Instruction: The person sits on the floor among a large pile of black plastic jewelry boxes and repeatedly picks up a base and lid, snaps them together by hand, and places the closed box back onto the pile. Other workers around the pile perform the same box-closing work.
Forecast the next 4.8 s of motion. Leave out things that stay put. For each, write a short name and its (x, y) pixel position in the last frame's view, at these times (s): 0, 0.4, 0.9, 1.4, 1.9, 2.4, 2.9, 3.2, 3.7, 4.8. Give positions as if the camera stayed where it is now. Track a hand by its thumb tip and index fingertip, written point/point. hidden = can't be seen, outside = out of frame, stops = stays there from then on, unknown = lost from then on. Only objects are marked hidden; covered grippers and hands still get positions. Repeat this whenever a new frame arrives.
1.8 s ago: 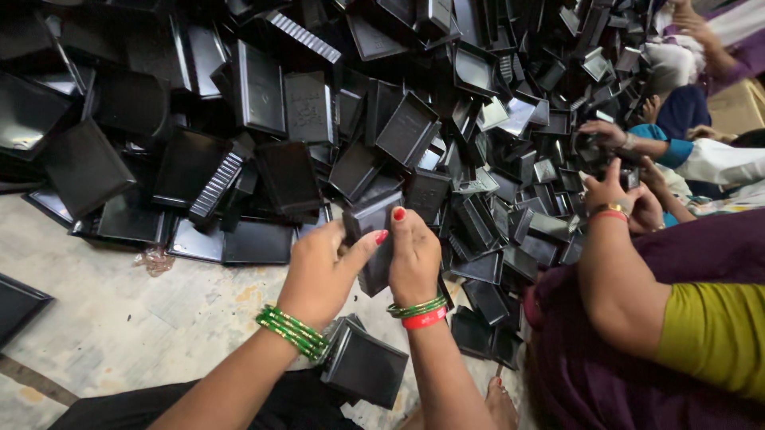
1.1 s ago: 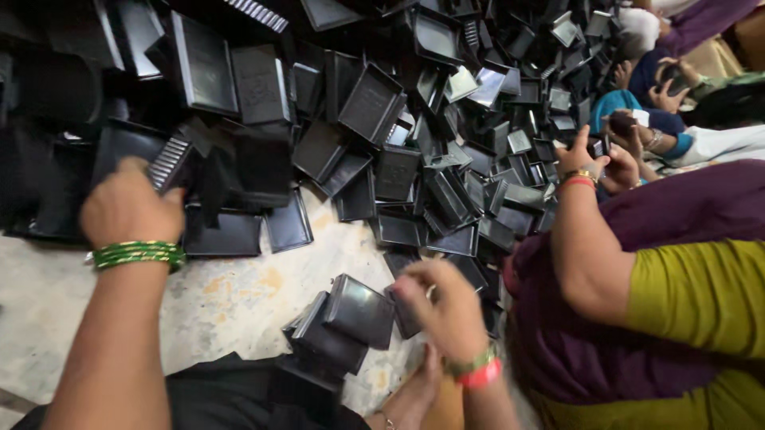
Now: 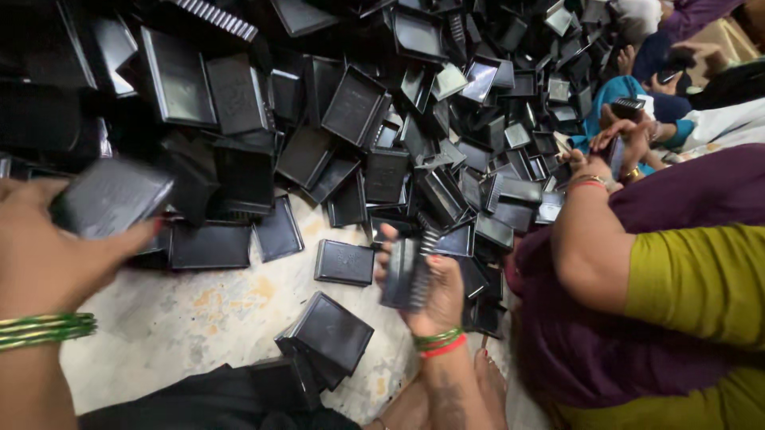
ribbed black box base: (114, 201) (160, 180) (187, 179) (313, 230) (315, 227) (307, 227) (349, 250) (350, 267) (349, 299) (341, 315)
small ribbed black box: (406, 272) (341, 219) hidden hidden hidden hidden hidden hidden hidden hidden
black box lid: (305, 155) (305, 155) (305, 155) (348, 209) (338, 220) (328, 227) (354, 247) (354, 266) (352, 299) (341, 315)
black box base: hidden hidden hidden hidden hidden hidden hidden hidden (339, 248) (325, 223)
left hand: (155, 238)/(94, 195) (199, 196)/(169, 175) (227, 206)/(187, 179) (323, 243)/(327, 217) (336, 252)/(335, 210) (334, 256)/(337, 216) (356, 270)/(343, 270) (338, 241)/(324, 267) (349, 268)/(347, 276) (314, 207)/(323, 201)
right hand: (431, 258)/(384, 230) (330, 228)/(357, 181) (326, 220)/(332, 217) (345, 223)/(351, 195) (343, 236)/(353, 188) (353, 241)/(345, 192) (370, 236)/(374, 239) (364, 279)/(375, 261) (349, 299)/(359, 281) (343, 215)/(350, 206)

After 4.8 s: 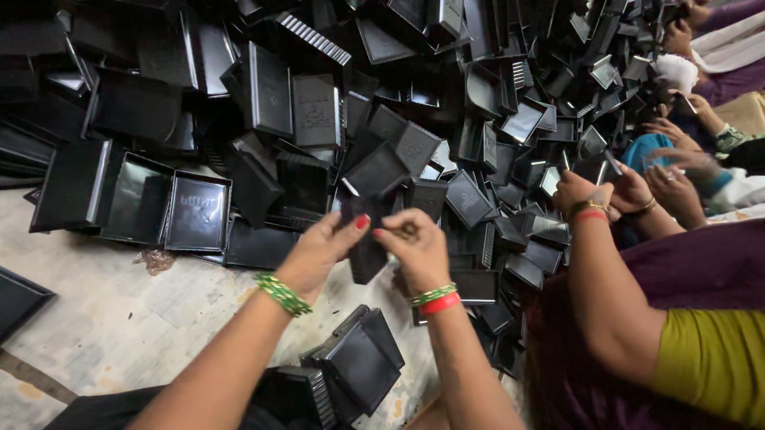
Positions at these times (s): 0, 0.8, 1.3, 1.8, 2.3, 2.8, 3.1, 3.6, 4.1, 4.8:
black box base: (365, 239) (204, 165) (260, 182) (286, 195) (279, 197) (387, 249) (396, 330) (400, 341) stops
black box lid: (301, 191) (280, 187) (294, 178) (297, 195) (284, 193) (389, 248) (396, 329) (400, 341) stops
flat black box lid: (259, 246) (259, 246) (259, 246) (259, 246) (259, 246) (259, 246) (259, 246) (288, 270) (332, 220) (326, 216)
ribbed black box base: hidden hidden hidden hidden (354, 206) (354, 206) (354, 206) (354, 206) (376, 194) (349, 219)
left hand: (357, 222)/(363, 217) (147, 120)/(191, 136) (237, 156)/(273, 163) (259, 166)/(291, 170) (243, 196)/(289, 185) (379, 251)/(354, 253) (284, 256)/(246, 231) (248, 246)/(248, 230) (328, 255)/(278, 213) (332, 221)/(322, 194)
right hand: (379, 233)/(386, 225) (256, 223)/(254, 182) (299, 222)/(312, 158) (291, 239)/(307, 176) (298, 232)/(291, 190) (412, 217)/(400, 228) (397, 300)/(400, 300) (384, 227)/(376, 197) (394, 201)/(406, 194) (341, 233)/(371, 210)

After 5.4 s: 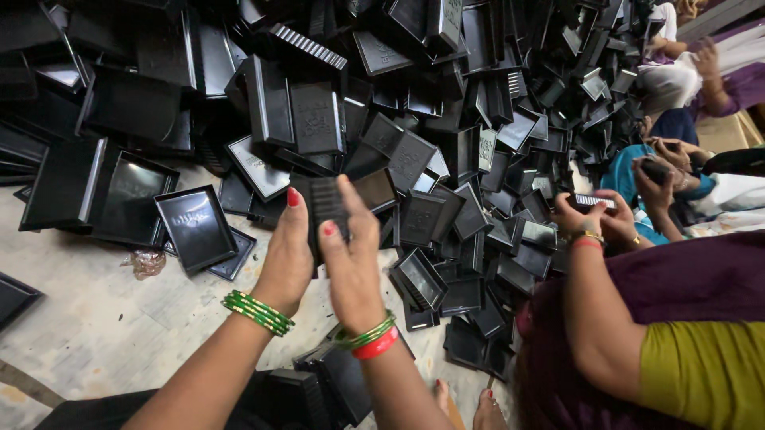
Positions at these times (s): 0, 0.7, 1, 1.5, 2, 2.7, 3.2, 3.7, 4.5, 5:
flat black box lid: (306, 221) (329, 255) (338, 268) (392, 343) stops
ribbed black box base: (329, 217) (331, 254) (339, 267) (392, 343) stops
glossy embossed black lid: (196, 228) (196, 228) (196, 228) (188, 216) (302, 231) (304, 233) (311, 232) (315, 227) (404, 284) (388, 345)
ribbed black box base: hidden hidden hidden (363, 236) (371, 227) (326, 228) (327, 228) (328, 226) (406, 284) (388, 345)
wide black box half: (62, 184) (62, 184) (62, 184) (62, 184) (62, 184) (62, 184) (62, 184) (62, 184) (62, 184) (77, 220)
left hand: (290, 197)/(322, 202) (340, 220)/(319, 221) (355, 230)/(313, 224) (234, 257)/(231, 244) (283, 214)/(283, 210) (294, 181)/(304, 184) (310, 191)/(333, 199) (307, 193)/(336, 201) (299, 217)/(244, 217) (118, 252)/(15, 203)
right hand: (325, 231)/(345, 186) (342, 271)/(340, 238) (354, 280)/(354, 251) (399, 315)/(396, 295) (372, 222)/(383, 235) (328, 224)/(333, 185) (324, 225)/(344, 179) (318, 229)/(348, 182) (416, 283)/(413, 256) (396, 307)/(397, 286)

